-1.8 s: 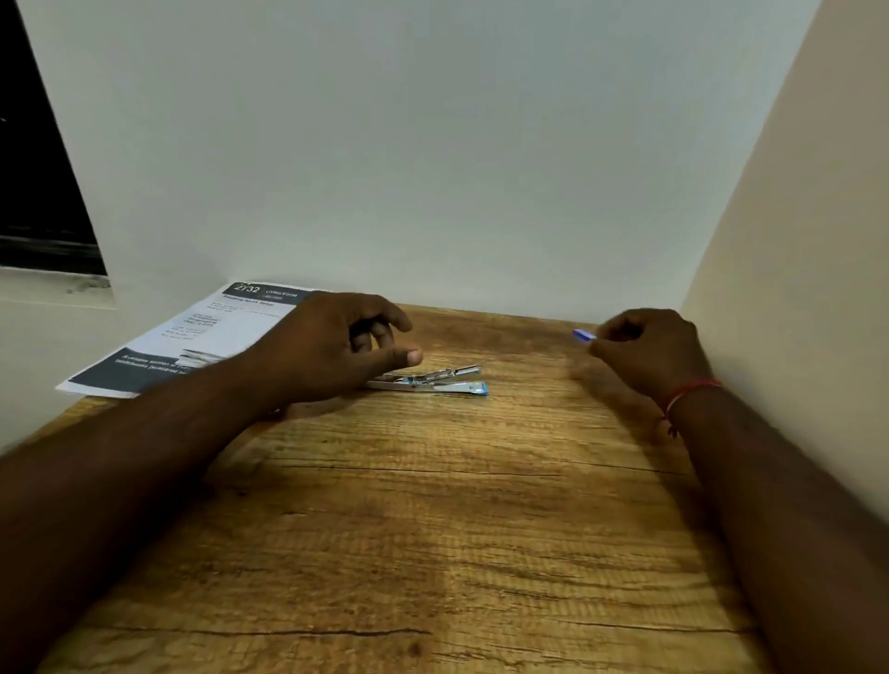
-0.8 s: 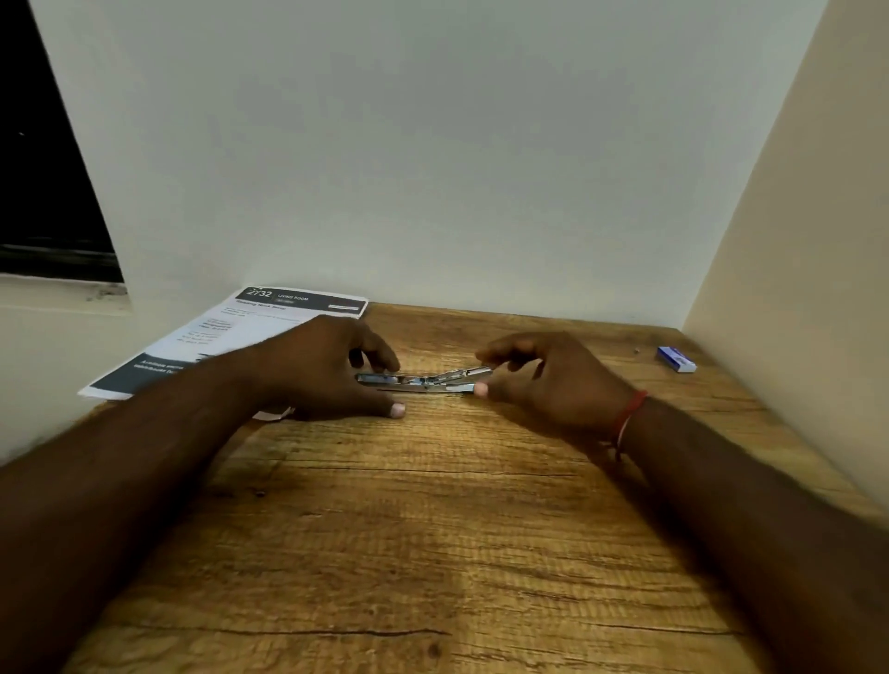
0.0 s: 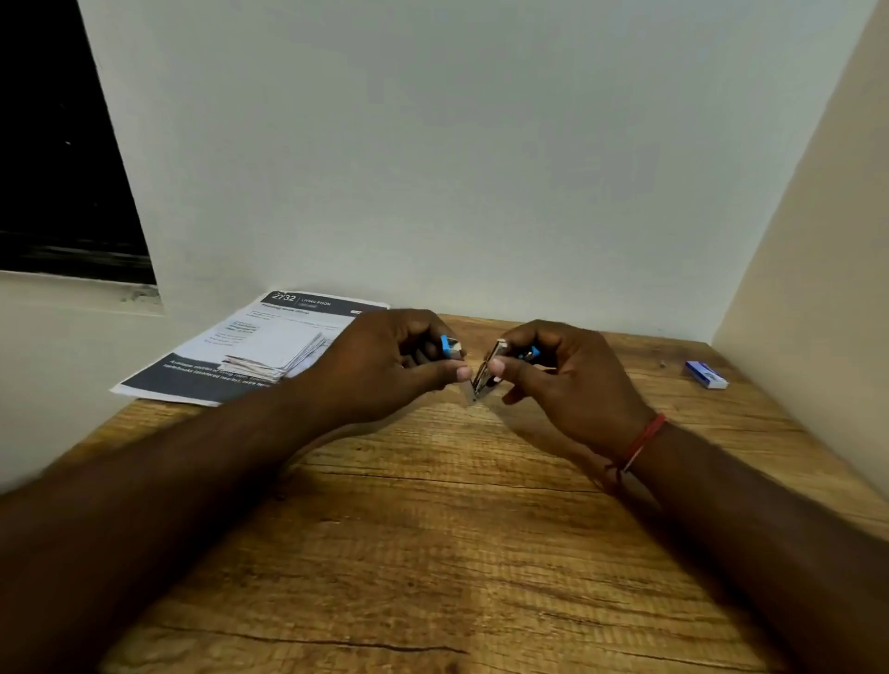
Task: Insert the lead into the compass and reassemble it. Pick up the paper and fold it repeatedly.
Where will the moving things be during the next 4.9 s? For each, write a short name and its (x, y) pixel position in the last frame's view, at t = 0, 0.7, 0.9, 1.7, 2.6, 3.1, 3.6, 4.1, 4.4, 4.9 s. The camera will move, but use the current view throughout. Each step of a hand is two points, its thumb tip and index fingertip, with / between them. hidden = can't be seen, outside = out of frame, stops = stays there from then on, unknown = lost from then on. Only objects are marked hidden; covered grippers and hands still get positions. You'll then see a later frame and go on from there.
small metal stapler with blue tip: (486, 367) (478, 355) (479, 354) (484, 355) (529, 362) (529, 379) (527, 376) stops
small folded white paper: (274, 349) (274, 349) (274, 349) (274, 349) (277, 353) (299, 348) (477, 339) (498, 334) (491, 328) (492, 313)
left hand: (463, 375)/(452, 361) (477, 369)/(466, 369) (476, 373)/(469, 370) (470, 350)/(454, 360) (324, 331)/(239, 344) (296, 326)/(259, 340) (448, 314)/(440, 325) (453, 324)/(455, 331) (450, 321)/(451, 327) (452, 324)/(455, 334)
right hand: (499, 365)/(500, 361) (493, 359)/(484, 361) (491, 362)/(483, 362) (471, 386)/(479, 306) (528, 377)/(536, 377) (528, 387)/(537, 381) (493, 354)/(492, 354) (514, 346)/(516, 350) (514, 337)/(513, 342) (511, 345)/(512, 346)

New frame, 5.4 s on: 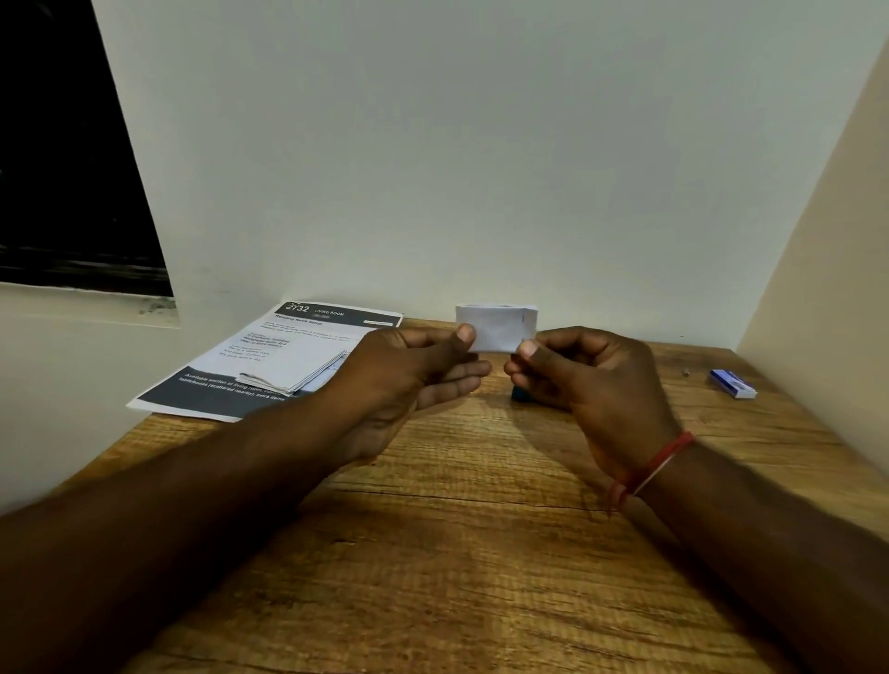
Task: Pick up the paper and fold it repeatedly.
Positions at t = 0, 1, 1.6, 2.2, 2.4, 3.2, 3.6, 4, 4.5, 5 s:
small folded white paper: (496, 328) (496, 326) (491, 322) (494, 333) (488, 338) (492, 345) (499, 344) (500, 343) (503, 339) (485, 363)
left hand: (470, 333)/(474, 345) (467, 321)/(473, 337) (474, 314)/(458, 340) (491, 353)/(488, 345) (495, 359)/(493, 346) (497, 374)/(491, 344) (493, 373)/(483, 345) (483, 364)/(484, 342) (473, 351)/(481, 333) (465, 340)/(468, 351)
right hand: (533, 351)/(530, 351) (522, 347)/(528, 351) (523, 340)/(541, 341) (517, 356)/(530, 319) (513, 359)/(532, 316) (502, 372)/(533, 304) (515, 369)/(528, 309) (515, 366)/(531, 309) (518, 364)/(536, 307) (505, 367)/(504, 361)

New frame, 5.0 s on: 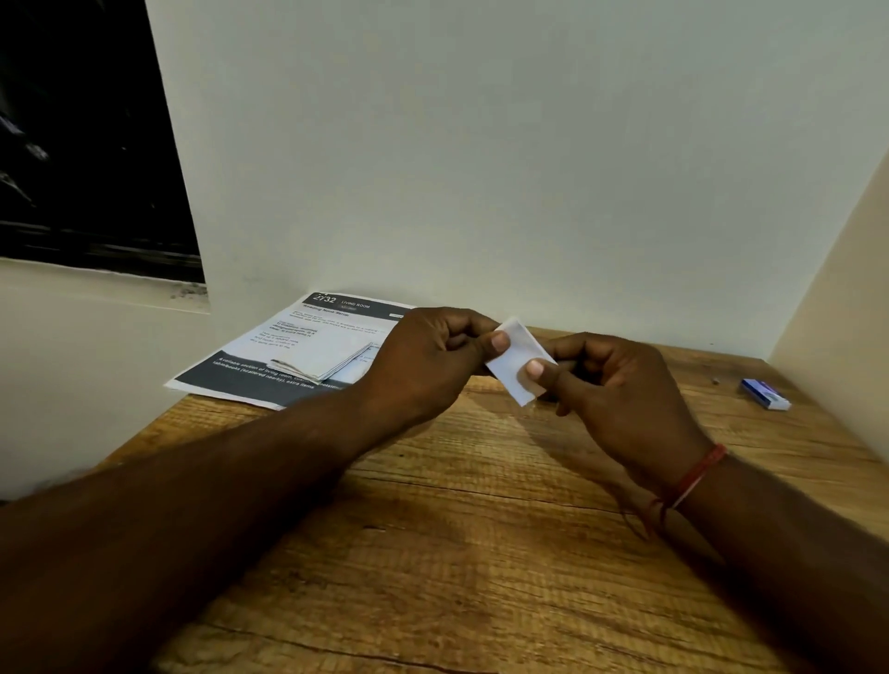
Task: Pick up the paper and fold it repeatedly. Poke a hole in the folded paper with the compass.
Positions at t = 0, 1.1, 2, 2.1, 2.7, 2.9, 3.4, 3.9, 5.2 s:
small metal stapler with blue tip: (562, 391) (562, 391) (562, 391) (562, 391) (562, 391) (566, 393) (521, 372) (515, 372) (544, 355)
small folded white paper: (520, 360) (510, 336) (486, 479) (497, 450) (510, 370) (498, 354) (484, 330) (493, 331) (503, 343)
left hand: (496, 337)/(498, 348) (483, 334)/(488, 339) (500, 339)/(505, 368) (500, 330)/(509, 376) (493, 363)/(492, 367) (483, 349)/(483, 353) (467, 330)/(463, 330) (474, 332)/(472, 327) (486, 351)/(490, 342)
right hand: (536, 366)/(535, 360) (566, 343)/(569, 335) (492, 518)/(485, 466) (505, 476)/(499, 446) (560, 366)/(585, 347) (558, 404)/(572, 388) (539, 384)/(535, 372) (535, 384)/(524, 376) (546, 367)/(550, 336)

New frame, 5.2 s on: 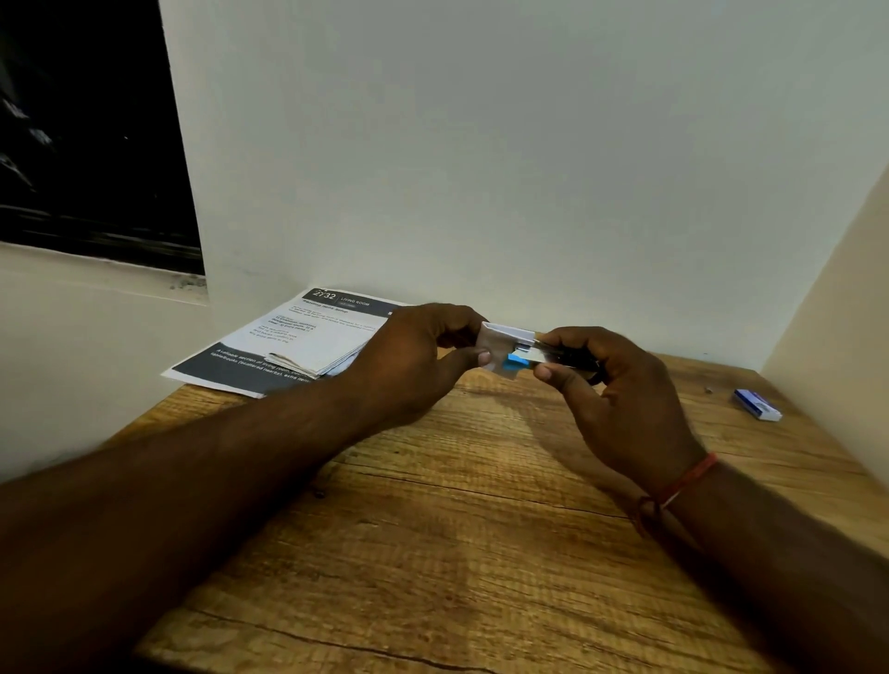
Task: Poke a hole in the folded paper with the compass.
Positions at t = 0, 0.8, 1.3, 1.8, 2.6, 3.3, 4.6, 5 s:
small metal stapler with blue tip: (547, 356) (545, 351) (543, 352) (542, 356) (542, 357) (595, 365) hidden hidden
small folded white paper: (501, 345) (502, 343) (498, 370) (499, 381) (495, 381) (477, 376) (514, 371) (521, 370)
left hand: (484, 353)/(489, 343) (498, 345)/(500, 309) (496, 344)/(511, 318) (500, 362)/(511, 326) (524, 364)/(517, 357) (498, 353)/(494, 344) (520, 355)/(503, 358) (510, 345)/(508, 352)
right hand: (544, 370)/(549, 340) (547, 361)/(548, 332) (548, 357)/(546, 334) (554, 356)/(552, 342) (541, 360)/(543, 351) (599, 358)/(599, 351) (517, 380)/(513, 353) (527, 372)/(522, 344)

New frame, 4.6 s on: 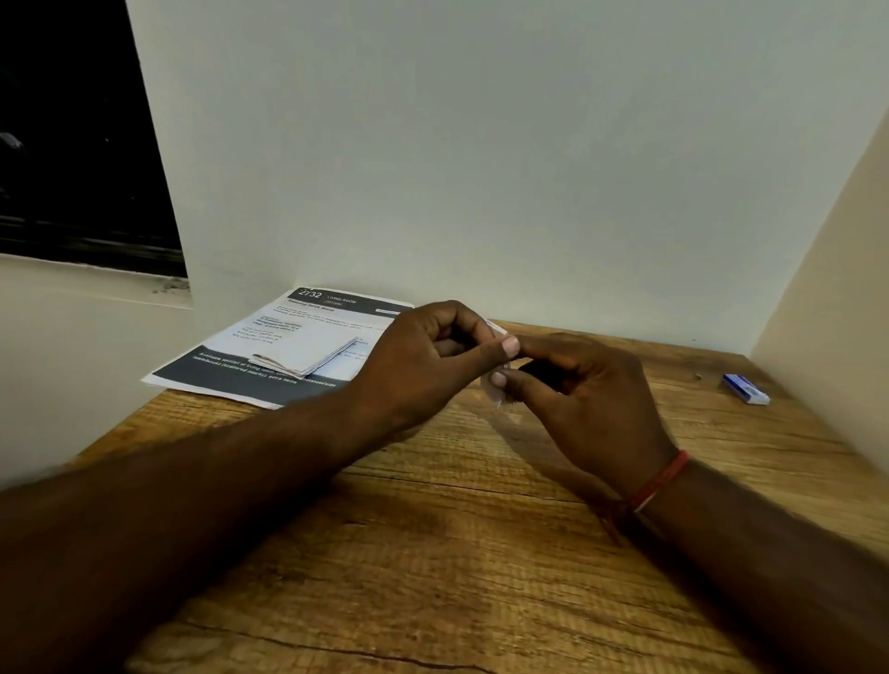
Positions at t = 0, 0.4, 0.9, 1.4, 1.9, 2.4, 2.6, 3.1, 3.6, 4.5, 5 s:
small metal stapler with blue tip: hidden hidden hidden hidden hidden (569, 373) (580, 372) (571, 360) (504, 363) (510, 359) (512, 355)
small folded white paper: (497, 364) (504, 363) (507, 370) (507, 347) (496, 352) (486, 339) (478, 332) (467, 330) (479, 316) (495, 324) (492, 318)
left hand: (503, 348)/(487, 351) (492, 338)/(491, 345) (496, 344)/(493, 359) (494, 359)/(480, 314) (503, 369)/(494, 337) (487, 362)/(480, 341) (479, 353)/(471, 336) (459, 337)/(464, 320) (475, 334)/(464, 308) (492, 346)/(476, 315) (493, 347)/(475, 318)
right hand: (501, 373)/(496, 346) (510, 364)/(505, 337) (522, 353)/(511, 358) (537, 350)/(524, 353) (531, 355)/(525, 365) (568, 332)/(552, 341) (562, 375)/(584, 358) (570, 371)/(580, 370) (506, 374)/(509, 365) (512, 377)/(502, 350) (515, 373)/(506, 358)

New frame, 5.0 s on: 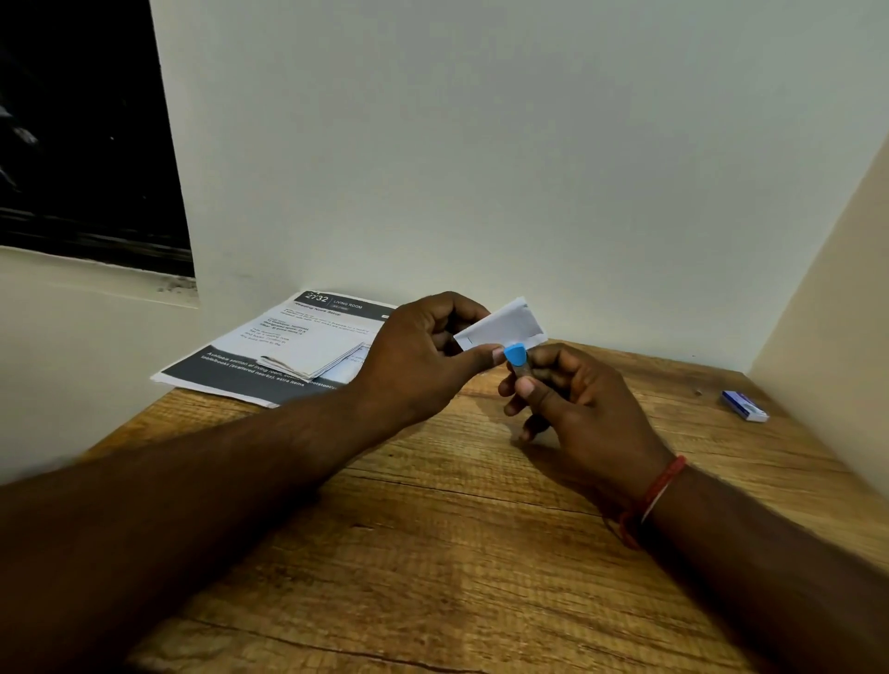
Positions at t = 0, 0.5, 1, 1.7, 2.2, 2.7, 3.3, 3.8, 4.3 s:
small metal stapler with blue tip: (520, 366) (521, 364) (524, 369) (525, 364) (561, 393) hidden hidden hidden hidden
small folded white paper: (501, 328) (503, 332) (500, 336) (487, 339) (480, 341) (501, 380) (507, 372) (501, 368) (468, 402)
left hand: (501, 357)/(484, 328) (490, 338)/(486, 330) (506, 352)/(499, 346) (476, 342)/(478, 345) (473, 341)/(469, 336) (509, 343)/(524, 385) (516, 380)/(500, 368) (508, 388)/(501, 344) (511, 384)/(497, 363)
right hand: (522, 383)/(514, 368) (528, 381)/(520, 372) (527, 382)/(517, 385) (529, 380)/(519, 372) (555, 402)/(566, 393) (530, 378)/(524, 365) (524, 378)/(531, 347) (531, 370)/(512, 377) (516, 379)/(509, 374)

